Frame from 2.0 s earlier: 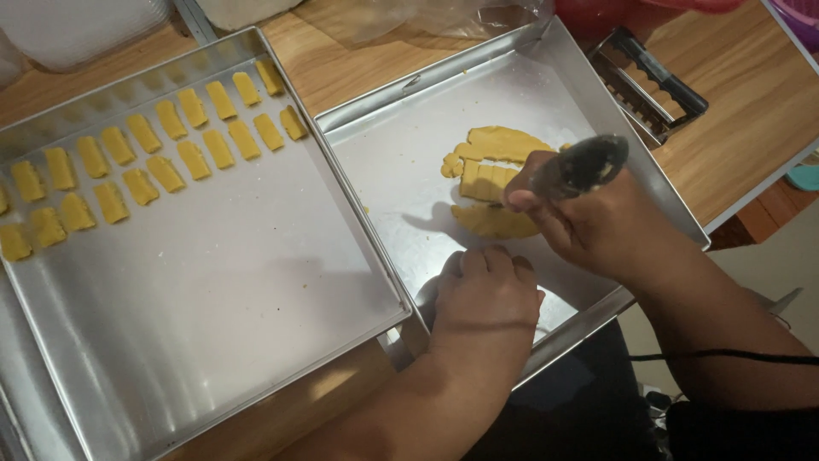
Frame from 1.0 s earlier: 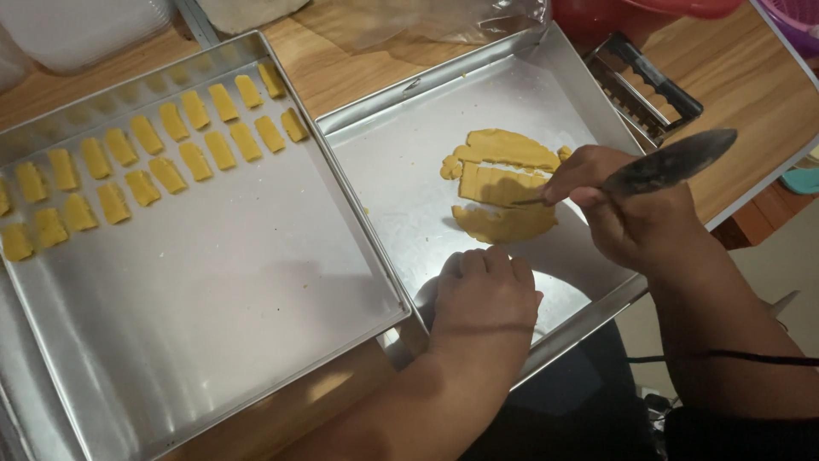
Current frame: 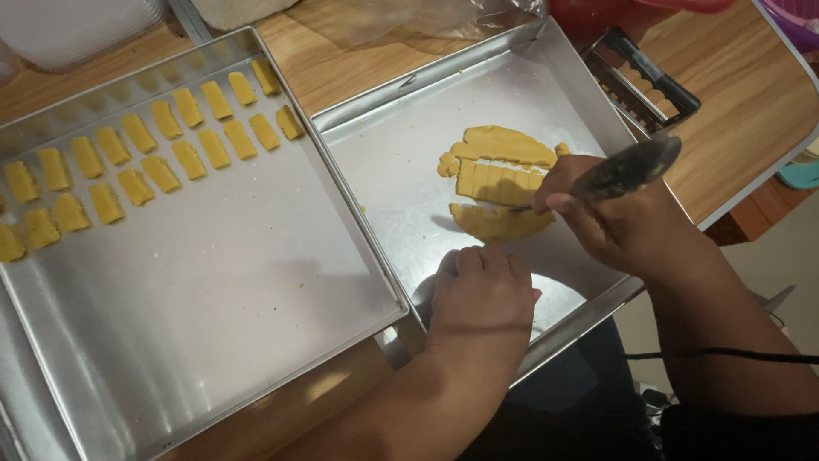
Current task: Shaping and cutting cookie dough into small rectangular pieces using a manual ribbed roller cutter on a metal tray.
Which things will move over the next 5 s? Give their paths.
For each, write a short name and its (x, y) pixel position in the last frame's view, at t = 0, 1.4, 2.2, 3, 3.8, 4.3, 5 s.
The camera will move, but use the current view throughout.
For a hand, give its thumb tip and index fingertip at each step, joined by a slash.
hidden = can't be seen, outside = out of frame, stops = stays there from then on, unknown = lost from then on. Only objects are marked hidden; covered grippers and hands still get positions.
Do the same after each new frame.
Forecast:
metal spoon: (582, 188) (620, 200) (667, 214) (695, 139) (589, 161) stops
left hand: (533, 289)/(499, 279) (533, 287)/(500, 281) (533, 287)/(497, 276) (526, 293)/(506, 298) (525, 287)/(501, 288) (531, 303)/(500, 290) (522, 299)/(495, 279)
right hand: (553, 204)/(538, 207) (593, 208)/(567, 203) (639, 214)/(601, 210) (697, 140)/(665, 151) (512, 243)/(452, 213) (498, 250)/(465, 238) (520, 273)/(492, 261)

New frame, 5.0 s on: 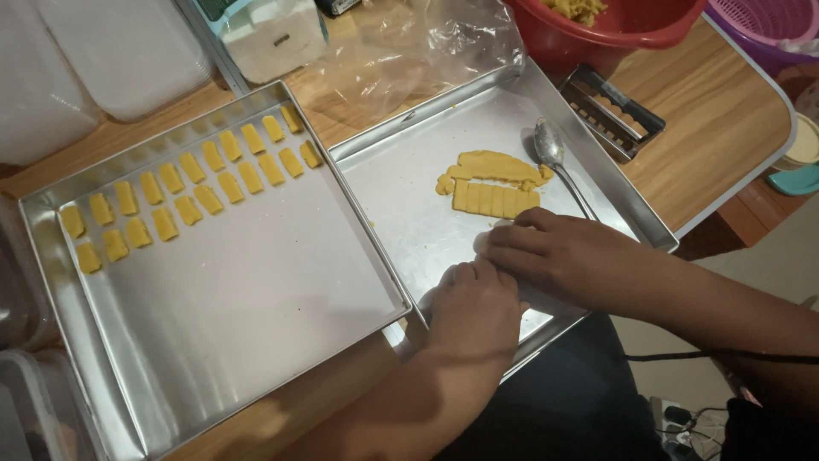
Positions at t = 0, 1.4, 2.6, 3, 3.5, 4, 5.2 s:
crescent-shaped yellow dough scrap: hidden hidden (471, 164) (474, 161) (495, 161) (479, 160) (493, 154)
long yellow dough scrap with knobby ends: (494, 168) (494, 168) (494, 168) (494, 168) (494, 168) (475, 162) (487, 159)
right hand: (513, 274)/(487, 264) (445, 205)/(437, 193) (476, 170)/(446, 156) (483, 168)/(447, 151) (512, 156)/(497, 146) (477, 178)/(460, 147) (534, 189)/(503, 145)

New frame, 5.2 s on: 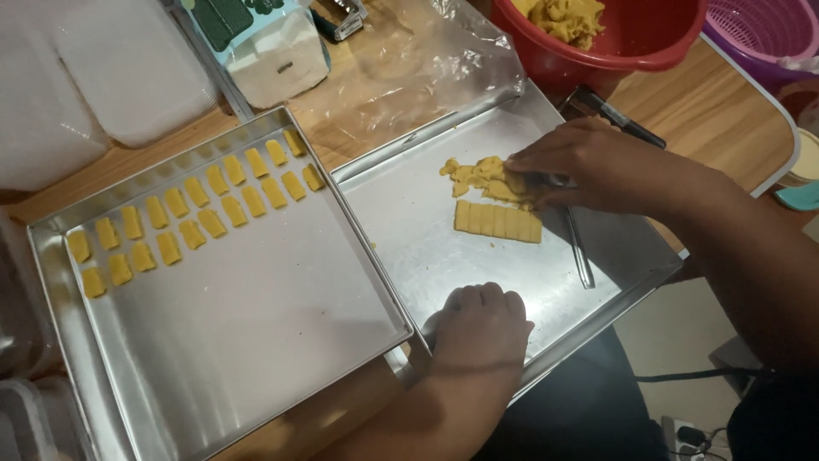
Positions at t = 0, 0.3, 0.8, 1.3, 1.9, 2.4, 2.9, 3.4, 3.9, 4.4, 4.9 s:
metal spoon: (569, 224) (569, 224) (569, 224) (569, 224) (569, 224) (569, 224) (569, 224) (569, 224) (597, 206) (577, 170) (567, 177)
left hand: (527, 323)/(498, 321) (526, 327)/(503, 328) (527, 327)/(503, 326) (524, 326)/(508, 329) (526, 326)/(508, 327) (522, 326)/(508, 329) (533, 330)/(510, 330) (532, 331)/(509, 331) (533, 328)/(509, 330) (507, 344)/(508, 338) (511, 333)/(504, 334)
right hand: (536, 209)/(504, 166) (530, 198)/(502, 169) (532, 199)/(501, 168) (511, 192)/(498, 167) (521, 202)/(502, 166) (504, 183)/(514, 173) (587, 156)/(557, 143) (577, 180)/(587, 190) (582, 217)/(592, 230) (597, 180)/(582, 166) (581, 190)/(563, 187)

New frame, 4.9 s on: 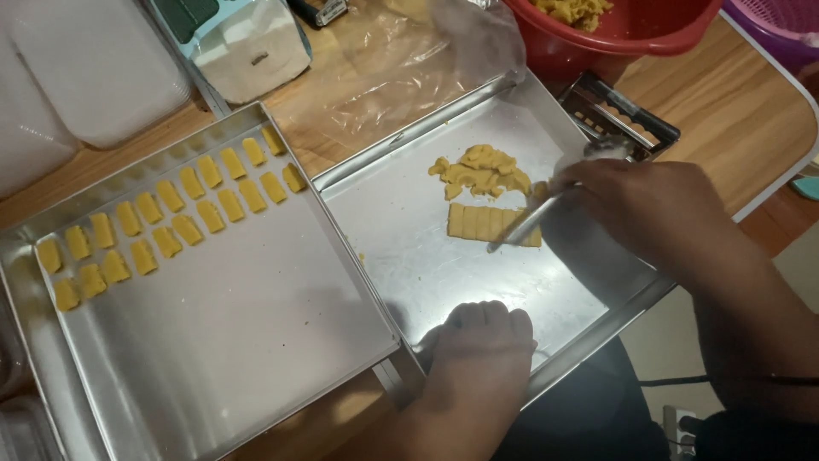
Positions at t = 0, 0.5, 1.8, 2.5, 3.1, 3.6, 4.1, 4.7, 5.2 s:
metal spoon: (558, 195) (620, 301) (522, 35) (488, 95) (484, 130) (501, 131) (502, 136) (508, 129) (498, 161)
left hand: (505, 342)/(498, 344) (621, 384)/(615, 384) (547, 347)/(518, 353) (541, 347)/(511, 357) (542, 343)/(511, 352) stops
right hand: (580, 191)/(561, 187) (588, 339)/(579, 248) (497, 134)/(486, 142) (467, 153)/(467, 138) (468, 173)/(465, 165) (490, 178)/(481, 163) (496, 179)/(483, 168) (496, 175)/(487, 186) (503, 182)/(502, 206)

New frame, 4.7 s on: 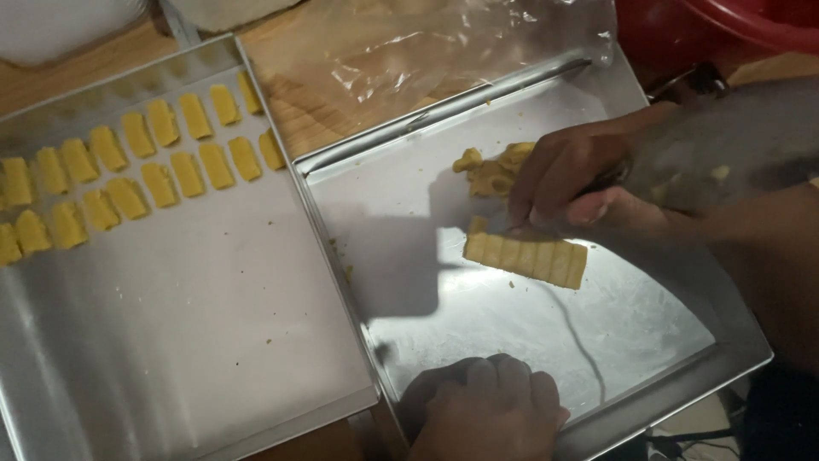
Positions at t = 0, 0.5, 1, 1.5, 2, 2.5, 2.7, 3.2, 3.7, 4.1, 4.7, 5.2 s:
metal spoon: (621, 177) (585, 215) (567, 222) (565, 242) (592, 234) (592, 208) (588, 217) (579, 230) (576, 252) (578, 280) (618, 217) (594, 227)
right hand: (560, 217)/(540, 225) (567, 229)/(552, 250) (544, 246)/(541, 253) (536, 271)/(506, 229) (545, 265)/(527, 274) (532, 223)/(550, 235) (528, 230)/(556, 244) (529, 245)/(543, 252) (524, 276)/(530, 264) (532, 303)/(532, 285) (558, 235)/(558, 240) (537, 235)/(563, 250)

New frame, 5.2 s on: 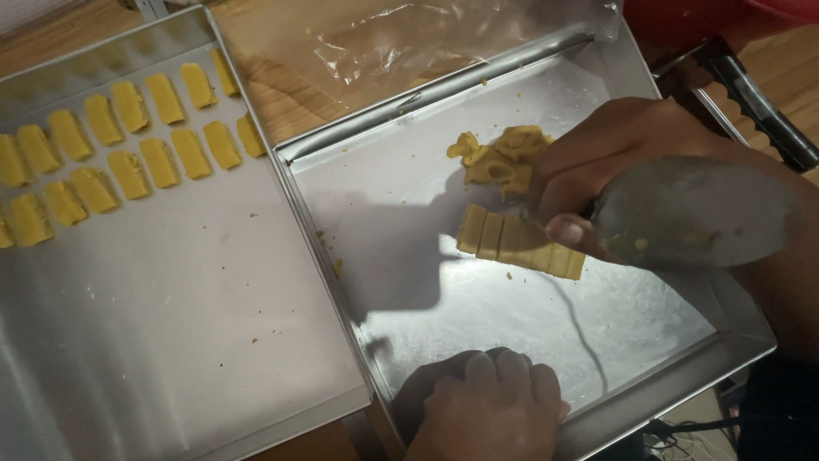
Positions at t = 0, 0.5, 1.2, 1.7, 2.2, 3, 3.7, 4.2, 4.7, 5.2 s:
metal spoon: (601, 214) (596, 235) (596, 286) (640, 211) (612, 222) (603, 261) (639, 258) (639, 210) (620, 224) (619, 250)
right hand: (540, 223)/(567, 239) (533, 251)/(563, 256) (549, 308)/(546, 298) (575, 230)/(587, 232) (555, 234)/(583, 240) (547, 269)/(596, 261) (581, 284)/(580, 286) (580, 235)/(600, 237) (566, 239)/(592, 241) (570, 262)/(610, 264)

